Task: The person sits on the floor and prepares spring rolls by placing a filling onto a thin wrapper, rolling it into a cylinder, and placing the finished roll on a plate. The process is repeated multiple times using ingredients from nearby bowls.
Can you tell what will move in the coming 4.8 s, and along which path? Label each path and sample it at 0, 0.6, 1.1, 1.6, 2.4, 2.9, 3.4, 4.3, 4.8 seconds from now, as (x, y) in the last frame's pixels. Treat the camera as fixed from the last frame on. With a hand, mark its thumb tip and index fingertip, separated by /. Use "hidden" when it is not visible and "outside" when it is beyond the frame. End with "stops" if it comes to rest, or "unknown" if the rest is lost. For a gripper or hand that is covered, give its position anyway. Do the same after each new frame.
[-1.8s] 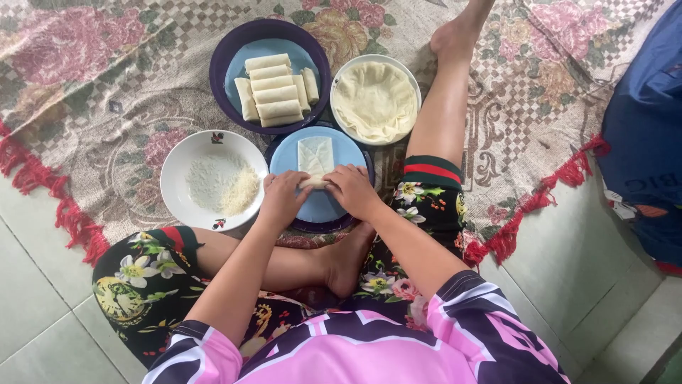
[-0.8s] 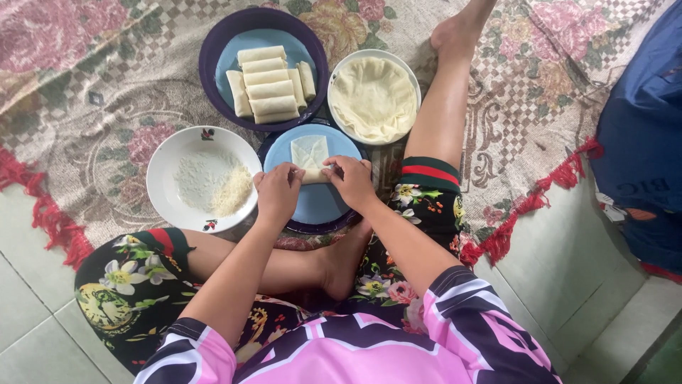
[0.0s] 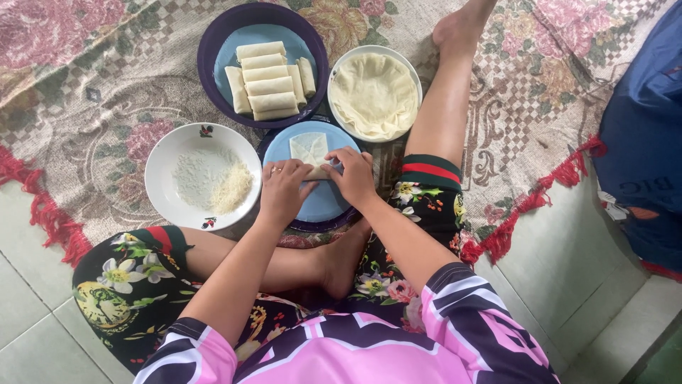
spring roll: (312, 162) (309, 164) (307, 173) (308, 170) (308, 166) (308, 166) (306, 179) (310, 176) (310, 174)
left hand: (315, 184)/(311, 168) (306, 185)/(307, 173) (302, 190)/(300, 175) (305, 186)/(298, 174) (299, 170)/(293, 167) (313, 182)/(299, 165) (301, 186)/(296, 178) (302, 182)/(299, 173) (304, 185)/(303, 171)
right hand: (323, 165)/(327, 160) (321, 183)/(320, 172) (319, 187)/(318, 178) (316, 180)/(316, 170) (319, 169)/(321, 159) (313, 178)/(314, 164) (314, 182)/(314, 176) (315, 179)/(319, 173) (313, 176)/(317, 168)

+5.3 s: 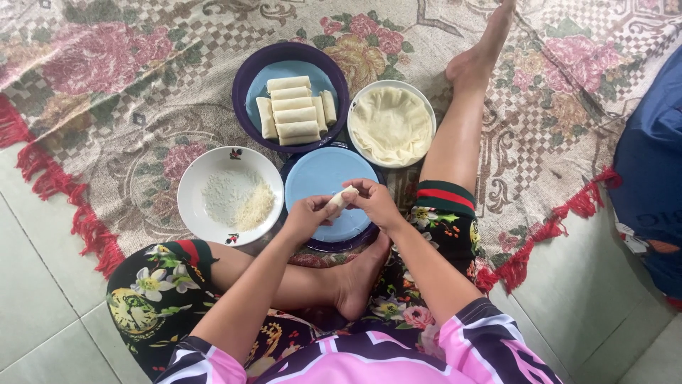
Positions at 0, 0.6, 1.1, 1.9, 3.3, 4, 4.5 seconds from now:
spring roll: (340, 199) (343, 153) (299, 87) (294, 98) stops
thin round wrapper: hidden hidden hidden hidden (389, 123) (328, 200) (327, 161)
left hand: (337, 205)/(336, 199) (334, 160)/(333, 158) (289, 86)/(283, 88) (282, 96)/(280, 96) (377, 141)/(375, 130) (314, 166)/(321, 159) (305, 197)/(305, 192)
right hand: (341, 194)/(343, 184) (344, 146)/(345, 135) (309, 85)/(313, 78) (307, 100)/(308, 94) (396, 123)/(395, 123) (367, 174)/(369, 174) (357, 192)/(358, 190)

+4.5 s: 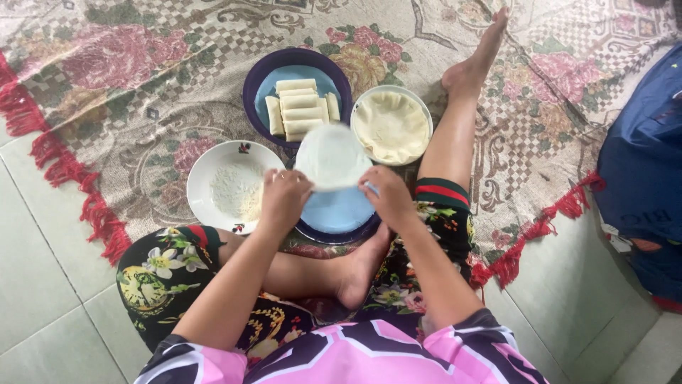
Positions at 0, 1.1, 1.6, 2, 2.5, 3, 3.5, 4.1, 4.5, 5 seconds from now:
thin round wrapper: (331, 158) (327, 178) (333, 184) stops
left hand: (309, 192)/(309, 187) (335, 214)/(331, 211) (310, 197)/(295, 187) (301, 182)/(290, 176) (301, 176)/(297, 176) (305, 189)/(290, 175) (331, 220)/(332, 212) (339, 225)/(334, 210) (332, 219)/(327, 217) (293, 201)/(291, 193)
right hand: (359, 187)/(360, 185) (365, 181)/(367, 179) (370, 191)/(372, 182) (369, 189)/(371, 180) (338, 225)/(338, 215) (340, 224)/(345, 219) (345, 223)/(346, 217) (345, 220)/(347, 217) (345, 224)/(344, 217) (334, 200)/(335, 199)

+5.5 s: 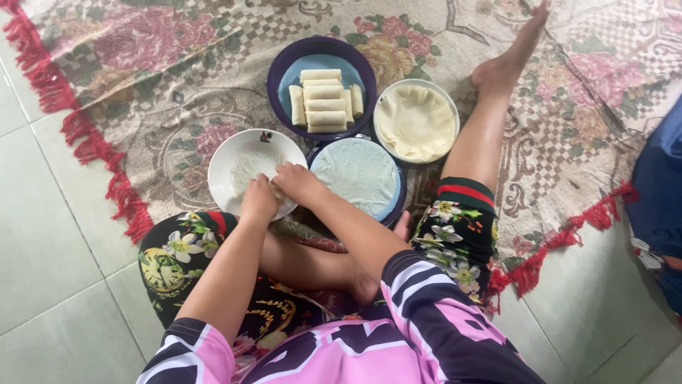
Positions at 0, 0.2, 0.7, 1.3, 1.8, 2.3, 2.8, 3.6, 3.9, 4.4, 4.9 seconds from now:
pinch of shredded filling: hidden hidden (271, 179) (289, 171) (357, 196) (353, 199) (354, 199) stops
left hand: (273, 196)/(265, 185) (275, 193)/(271, 191) (270, 179)/(267, 178) (289, 170)/(285, 163) (357, 193)/(359, 188) (343, 205)/(348, 191) (346, 197)/(352, 176) (355, 213)/(348, 192) (354, 219)/(346, 200) (347, 208)/(348, 202) (350, 208)/(349, 199)
right hand: (278, 182)/(281, 184) (278, 184)/(279, 181) (276, 178)/(273, 173) (290, 173)/(291, 163) (361, 194)/(358, 188) (358, 201)/(355, 190) (361, 197)/(357, 181) (355, 206)/(359, 197) stops

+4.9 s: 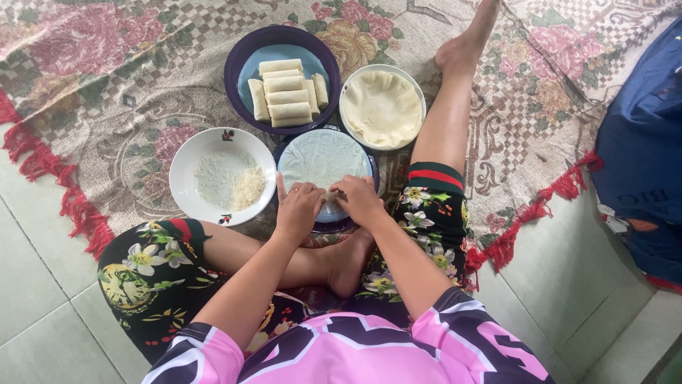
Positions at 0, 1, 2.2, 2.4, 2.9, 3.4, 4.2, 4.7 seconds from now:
pinch of shredded filling: hidden hidden (271, 173) (313, 177) (327, 195) stops
left hand: (324, 201)/(322, 192) (239, 193)/(233, 191) (267, 174)/(266, 169) (311, 178)/(312, 174) (323, 201)/(324, 191) (326, 208)/(321, 187) stops
right hand: (333, 198)/(331, 191) (245, 188)/(246, 188) (271, 163)/(271, 160) (314, 169)/(315, 168) (334, 190)/(329, 189) (335, 193)/(331, 189) (332, 203)/(330, 189) (333, 202)/(330, 186)

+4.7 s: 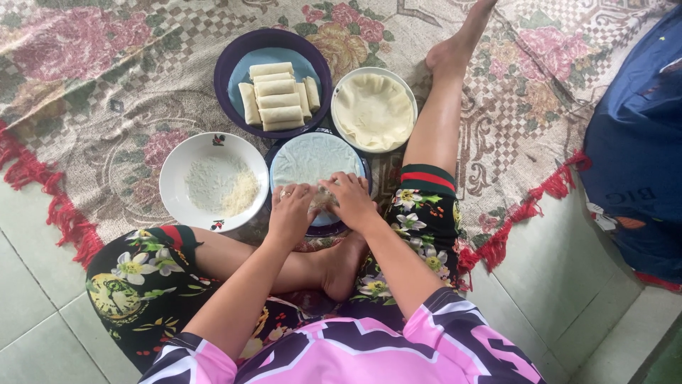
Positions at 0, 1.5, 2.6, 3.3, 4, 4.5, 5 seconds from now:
pinch of shredded filling: hidden hidden hidden (230, 196) (234, 185) (319, 189) (324, 198)
left hand: (319, 215)/(314, 192) (317, 209)/(314, 197) (223, 204)/(214, 200) (221, 197)/(226, 197) (229, 189)/(231, 183) (316, 189)/(317, 185) (317, 198)/(316, 194)
right hand: (326, 203)/(323, 187) (322, 199)/(324, 196) (229, 206)/(227, 200) (227, 192)/(231, 192) (237, 183)/(238, 181) (322, 185)/(320, 183) (337, 192)/(327, 190)

